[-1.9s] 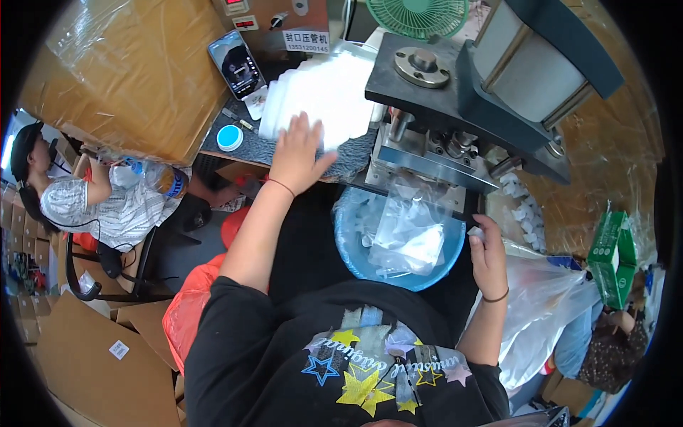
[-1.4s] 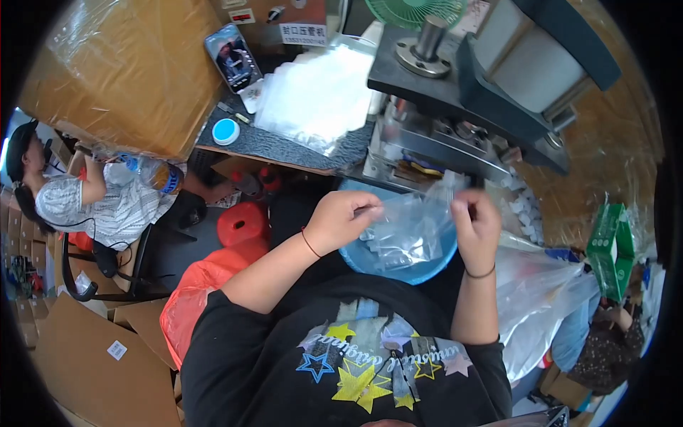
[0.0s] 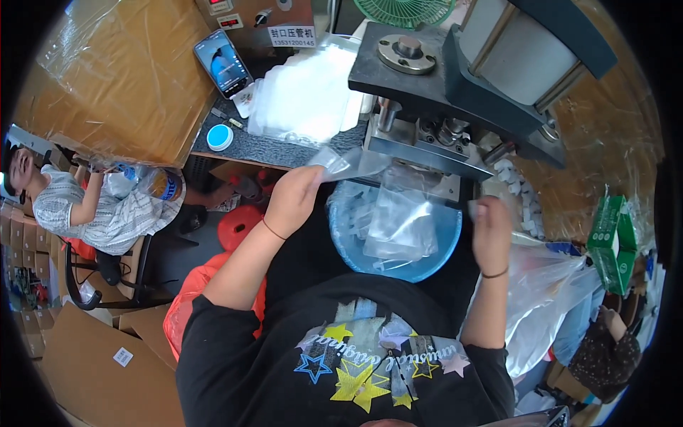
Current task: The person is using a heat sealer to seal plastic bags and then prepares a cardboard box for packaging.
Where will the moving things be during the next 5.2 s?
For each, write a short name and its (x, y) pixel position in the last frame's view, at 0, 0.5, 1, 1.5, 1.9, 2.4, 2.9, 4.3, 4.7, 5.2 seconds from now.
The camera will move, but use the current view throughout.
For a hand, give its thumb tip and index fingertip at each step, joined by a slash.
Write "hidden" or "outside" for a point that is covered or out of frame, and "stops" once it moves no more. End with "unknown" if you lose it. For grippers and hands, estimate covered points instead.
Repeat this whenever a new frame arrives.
clear plastic spout pouch: (348, 164) (423, 224) (421, 246) (406, 218) (406, 219) hidden hidden hidden hidden hidden
clear plastic spout pouch: hidden hidden hidden hidden (315, 157) (417, 227) (412, 228) hidden hidden hidden
clear plastic spout pouch: hidden hidden hidden hidden hidden hidden hidden (419, 250) (406, 218) (407, 202)
left hand: (322, 178)/(324, 173) (395, 230)/(391, 233) (414, 253)/(417, 257) (389, 195)/(384, 187) (325, 185)/(327, 167) (396, 229)/(398, 236) (404, 230)/(411, 228) (409, 240)/(412, 246) (406, 211)/(411, 208) (341, 213)/(340, 210)
right hand: (481, 206)/(480, 203) (459, 193)/(463, 188) (484, 188)/(487, 177) (499, 191)/(504, 181) (497, 197)/(499, 191) (445, 206)/(447, 196) (511, 204)/(518, 193) (450, 221)/(447, 218) (474, 213)/(473, 206) (390, 262)/(386, 241)

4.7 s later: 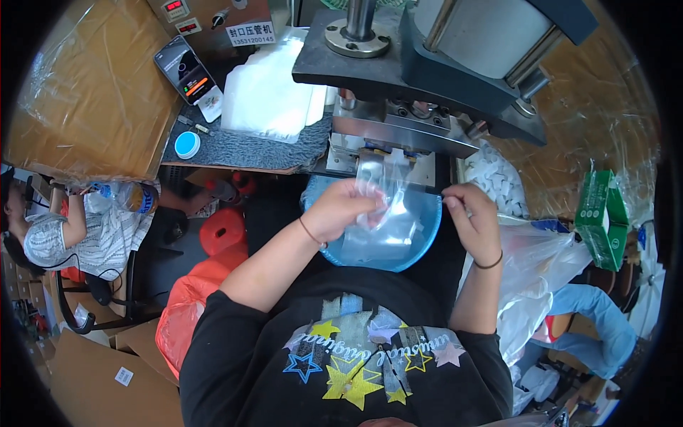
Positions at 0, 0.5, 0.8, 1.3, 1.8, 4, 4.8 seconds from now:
clear plastic spout pouch: (382, 208) (382, 192) (382, 192) hidden hidden hidden hidden
left hand: (380, 202)/(385, 198) (317, 210)/(316, 206) (307, 221)/(300, 223) (323, 225)/(316, 230) (375, 253)/(369, 253) (363, 238)/(368, 238) (363, 240)/(365, 238)
right hand: (451, 199)/(450, 191) (373, 254)/(367, 233) (368, 242)/(367, 230) (441, 203)/(423, 199) (425, 211)/(428, 204) (369, 236)/(370, 239) (369, 227)/(362, 233)

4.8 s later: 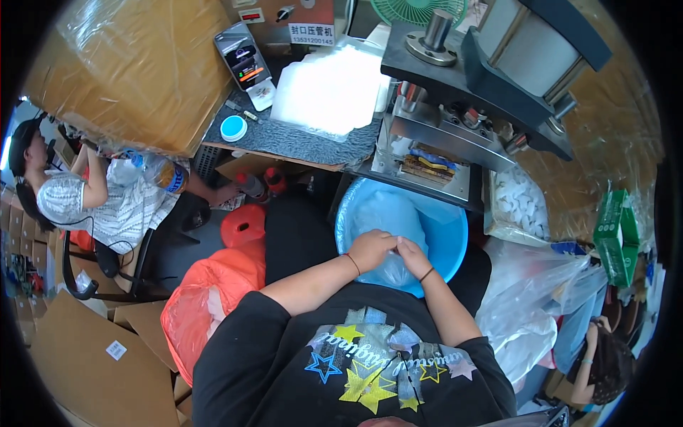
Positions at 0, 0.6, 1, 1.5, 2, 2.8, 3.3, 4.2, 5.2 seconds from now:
blue plastic basin: (401, 235) (401, 235) (392, 222) (395, 213) (408, 239) (423, 256) stops
clear plastic bag filled with pouches: (387, 235) (391, 231) (420, 256) (526, 405) outside outside stops
left hand: (389, 249)/(392, 247) (380, 260)/(381, 255) (331, 201)/(331, 204) (340, 192)/(345, 199) (349, 203)/(350, 208) (419, 196)/(419, 202) (420, 186)/(417, 187) (418, 164)/(408, 157) (416, 268)/(424, 252)
right hand: (397, 237)/(389, 242) (390, 245)/(390, 244) (419, 303)/(433, 287) outside (525, 424)/outside (481, 414)/(484, 417) (442, 347)/(444, 346) outside unknown

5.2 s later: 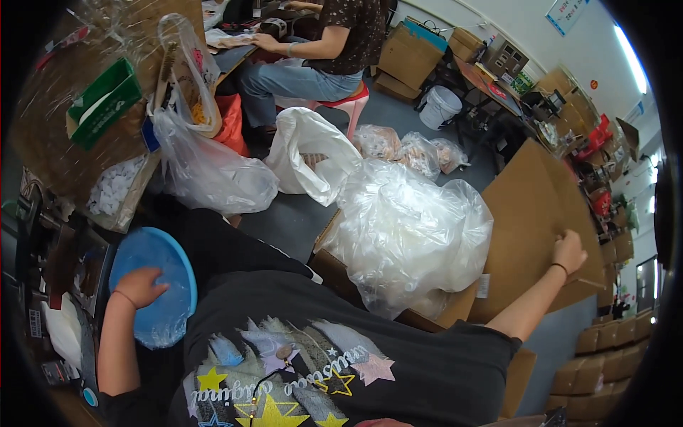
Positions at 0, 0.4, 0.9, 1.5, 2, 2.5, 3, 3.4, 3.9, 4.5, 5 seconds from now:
clear plastic bag filled with pouches: (397, 235) (397, 235) (397, 235) (397, 235) (491, 274) (536, 288) hidden hidden hidden hidden hidden
cardboard box full of plastic bags: (397, 267) (397, 267) (397, 267) (406, 271) (456, 286) (501, 293) hidden hidden hidden hidden hidden
empty open cardboard box: (536, 230) (562, 183) (454, 107) (417, 109) (422, 135) (406, 207) (387, 242) (387, 242) hidden hidden hidden
empty clear plastic liner bag: (160, 318) (160, 318) (160, 318) (160, 318) (160, 318) (160, 318) (160, 318) (160, 318) (156, 314) (150, 302) (142, 301)
left hand: (161, 289)/(155, 277) (321, 190)/(376, 111) (353, 148)/(354, 129) (324, 146)/(324, 125) (310, 134)/(307, 107) (348, 268)/(356, 257) (190, 278)/(189, 269) (142, 341)/(148, 342) (169, 327)/(161, 328) (110, 347)/(84, 355) (123, 336)/(98, 341)
right hand: (561, 243)/(565, 241) (634, 265)/(638, 251) (315, 288)/(316, 287) (314, 238)/(315, 236) (410, 296)/(415, 294) (354, 293)/(355, 293) (315, 276)/(318, 276) (181, 249)/(176, 238) (184, 297)/(181, 296) (153, 245)/(158, 247) (149, 239)/(153, 245)

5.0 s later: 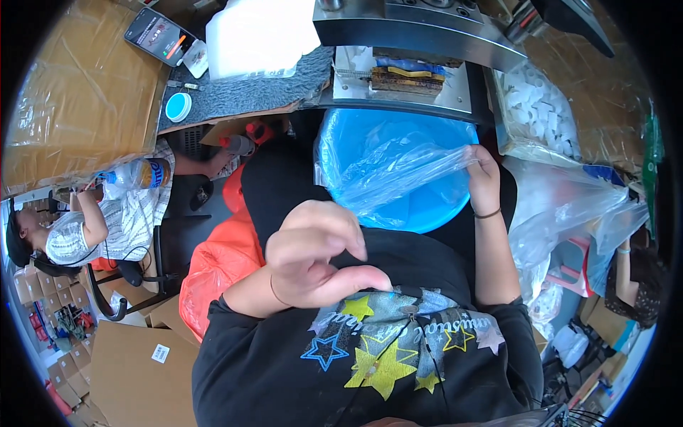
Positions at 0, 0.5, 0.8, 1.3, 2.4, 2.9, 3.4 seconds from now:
empty clear plastic liner bag: (393, 176) (400, 167) (390, 166) (400, 174) (396, 166) (400, 144) (406, 165)
left hand: (377, 262)/(347, 240) (368, 189)/(362, 195) (373, 185)/(363, 187) (371, 207)/(363, 188) (305, 161)/(306, 133) (324, 112)/(331, 97) (324, 164)/(323, 157)
right hand: (466, 150)/(458, 153) (473, 141)/(473, 137) (420, 188)/(423, 182) (477, 174)/(472, 167) (481, 180)/(488, 157) (494, 150)/(493, 134) (471, 187)/(473, 168)

